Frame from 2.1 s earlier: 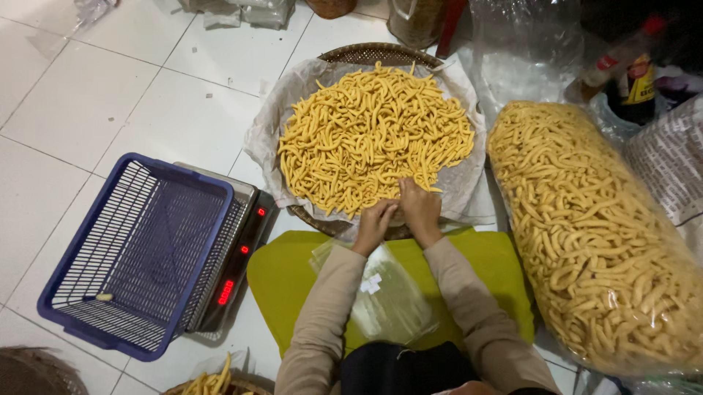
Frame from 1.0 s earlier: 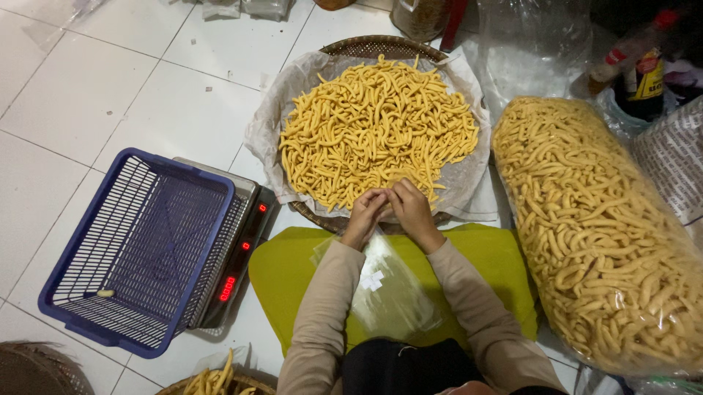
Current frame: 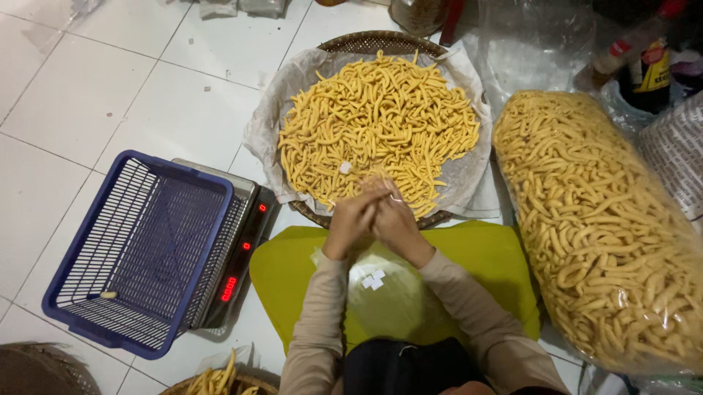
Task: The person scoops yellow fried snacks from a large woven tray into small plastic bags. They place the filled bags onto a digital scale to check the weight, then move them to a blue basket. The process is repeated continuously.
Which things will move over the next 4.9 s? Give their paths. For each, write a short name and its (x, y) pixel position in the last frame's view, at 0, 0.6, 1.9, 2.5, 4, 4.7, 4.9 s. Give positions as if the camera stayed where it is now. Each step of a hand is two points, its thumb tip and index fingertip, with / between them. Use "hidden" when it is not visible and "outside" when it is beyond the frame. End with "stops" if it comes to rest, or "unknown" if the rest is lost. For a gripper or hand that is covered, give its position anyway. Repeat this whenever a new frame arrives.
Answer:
small clear plastic snack bag: (360, 182) (321, 174) (376, 173) (363, 174) (386, 168) (390, 160) (377, 159)
left hand: (375, 201)/(385, 191) (362, 188)/(365, 173) (372, 157)/(373, 151) (378, 156)/(373, 144) (379, 168)/(365, 137) (375, 165)/(370, 145) (358, 163)/(362, 141)
right hand: (364, 215)/(363, 191) (374, 218)/(367, 206) (407, 159)/(413, 139) (385, 174)/(390, 129) (408, 146)/(410, 129) (423, 122)/(435, 100) (400, 152)/(414, 123)

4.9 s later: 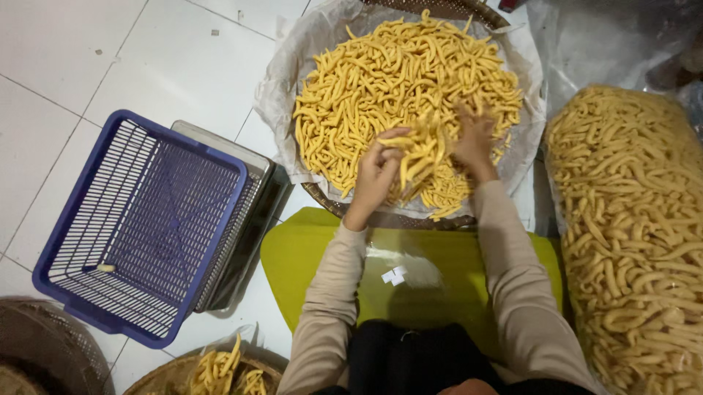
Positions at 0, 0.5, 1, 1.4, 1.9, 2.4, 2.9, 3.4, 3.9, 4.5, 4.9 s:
small clear plastic snack bag: (420, 156) (388, 165) (418, 161) (421, 167) (417, 157) (382, 164) (401, 164) (408, 171) (415, 157) (413, 144) (425, 154)
left hand: (396, 157)/(404, 132) (376, 158)/(379, 150) (401, 158)/(400, 151) (410, 160)/(404, 153) (386, 139)/(378, 140) (360, 139)/(366, 132) (391, 172)/(387, 153) (397, 181)/(398, 171) (396, 165)/(394, 158) (398, 163)/(396, 153) (410, 174)/(410, 164)
right hand: (438, 136)/(458, 103) (440, 170)/(431, 141) (454, 136)/(460, 110) (421, 182)/(421, 139) (464, 154)/(470, 136) (415, 189)/(407, 163) (444, 152)/(450, 136) (413, 148)/(422, 131) (469, 129)/(471, 116) (429, 183)/(424, 160) (440, 154)/(438, 142)

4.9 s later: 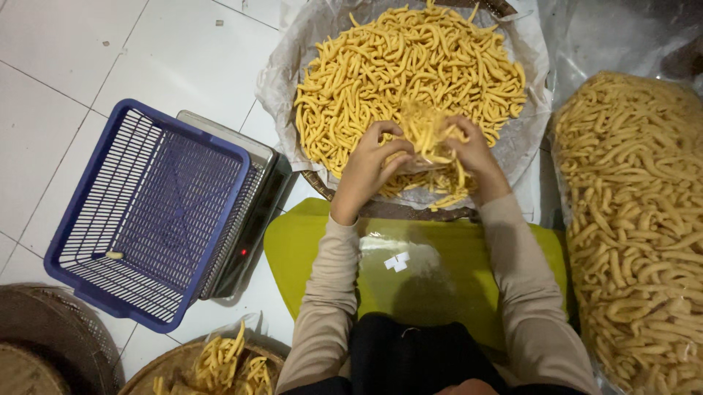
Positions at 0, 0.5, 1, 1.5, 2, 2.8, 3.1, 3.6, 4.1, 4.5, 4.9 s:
small clear plastic snack bag: (424, 138) (420, 142) (428, 125) (429, 134) (419, 135) (419, 147) (424, 152) (435, 160) (433, 162) (402, 141) (137, 129)
left hand: (409, 159)/(409, 149) (410, 162)/(412, 149) (404, 147)/(406, 135) (414, 154)/(417, 143) (411, 158)/(414, 148) (407, 165)/(409, 154) (411, 174)/(415, 166) (425, 190)/(427, 185) (415, 196)/(419, 184) (375, 159)/(372, 149) (108, 208)/(109, 209)
right hand: (443, 142)/(441, 129) (426, 137)/(429, 114) (472, 149)/(477, 129) (447, 170)/(448, 164) (442, 180)/(441, 169) (452, 165)/(453, 159) (448, 172)/(447, 165) (447, 171)/(447, 165) (448, 196)/(424, 192) (497, 169)/(492, 163) (483, 181)/(477, 177)

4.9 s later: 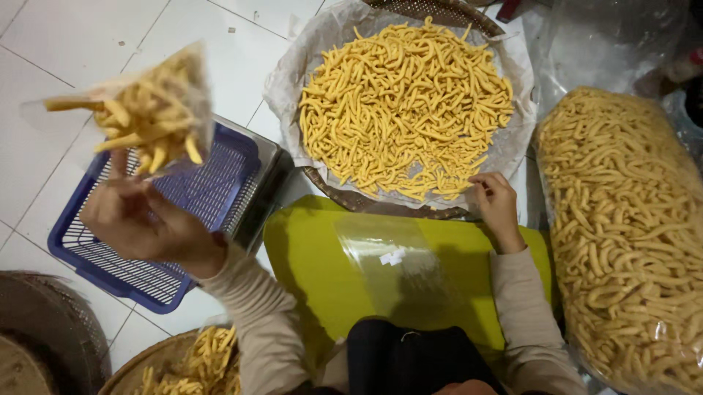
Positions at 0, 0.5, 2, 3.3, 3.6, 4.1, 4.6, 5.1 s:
small clear plastic snack bag: (148, 112) (196, 189) (208, 177) stops
empty light woven tray: (22, 366) (22, 366) (22, 366) (22, 366) outside outside outside outside
left hand: (131, 172)/(132, 174) (182, 210)/(155, 199) (116, 341)/(98, 365) (51, 334)/(40, 345) (8, 317)/outside outside outside (277, 33)/(275, 27)
right hand: (478, 182)/(473, 178) (470, 186)/(466, 181) (469, 190)/(468, 184) (471, 192)/(470, 188) (468, 192)/(466, 189) (468, 186)/(467, 181) (481, 183)/(478, 176) (480, 182)/(477, 176)

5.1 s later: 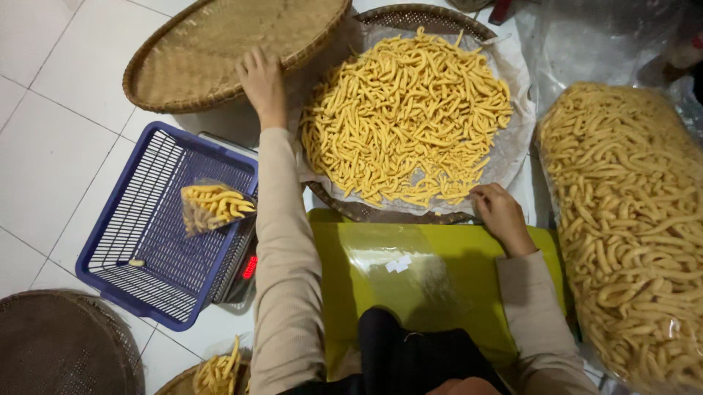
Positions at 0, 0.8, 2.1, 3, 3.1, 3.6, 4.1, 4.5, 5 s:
small clear plastic snack bag: (215, 206) (215, 206) (215, 206) (215, 206) (215, 206) (215, 206) (190, 222) (194, 208) (225, 209)
empty light woven tray: (233, 46) (209, 119) stops
digital scale: (242, 269) (242, 269) (251, 245) (247, 262) (248, 256) stops
blue plastic basket: (172, 225) (172, 225) (164, 226) (158, 243) (159, 236) stops
left hand: (273, 69)/(271, 63) (294, 230)/(292, 220) (207, 298)/(211, 290) (189, 327)/(176, 331) (197, 332)/(181, 341) (205, 264)/(207, 236) (206, 243)/(205, 241) (197, 233)/(194, 229) (260, 246)/(260, 249)
right hand: (477, 199)/(474, 194) (469, 203)/(468, 200) (456, 225)/(453, 218) (500, 194)/(497, 185) (497, 193)/(495, 184) (486, 194)/(487, 184) (485, 196)/(485, 187) stops

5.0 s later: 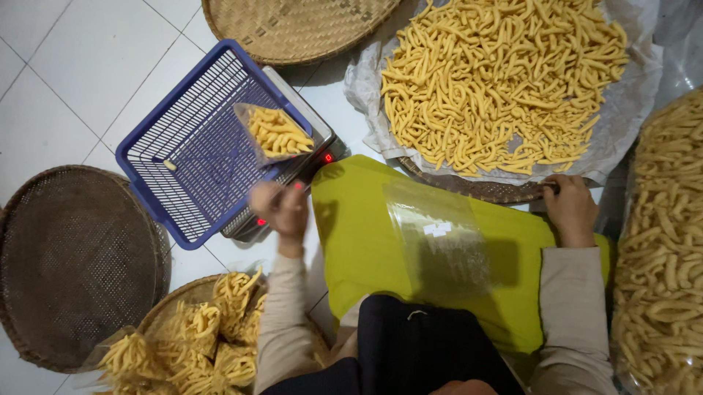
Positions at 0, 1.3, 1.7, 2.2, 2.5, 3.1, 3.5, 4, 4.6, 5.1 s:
small yellow snack piece: hidden hidden hidden hidden hidden (354, 148) (354, 148) (354, 148) (383, 147) (403, 146)
left hand: (300, 178)/(300, 181) (277, 169)/(271, 152) (274, 162)/(274, 155) (274, 158)/(272, 152) (274, 169)/(270, 163) (258, 203)/(255, 199) (232, 229)/(229, 220) (371, 176)/(372, 171) (364, 151)/(362, 151) (412, 149)/(406, 133)
right hand: (544, 188)/(547, 181) (373, 179)/(358, 162) (270, 149)/(257, 127) (277, 150)/(266, 133) (282, 148)/(274, 134) (504, 105)/(500, 96) (541, 173)/(553, 162) (527, 175)/(532, 165) (488, 174)/(490, 155) (508, 158)/(514, 141)

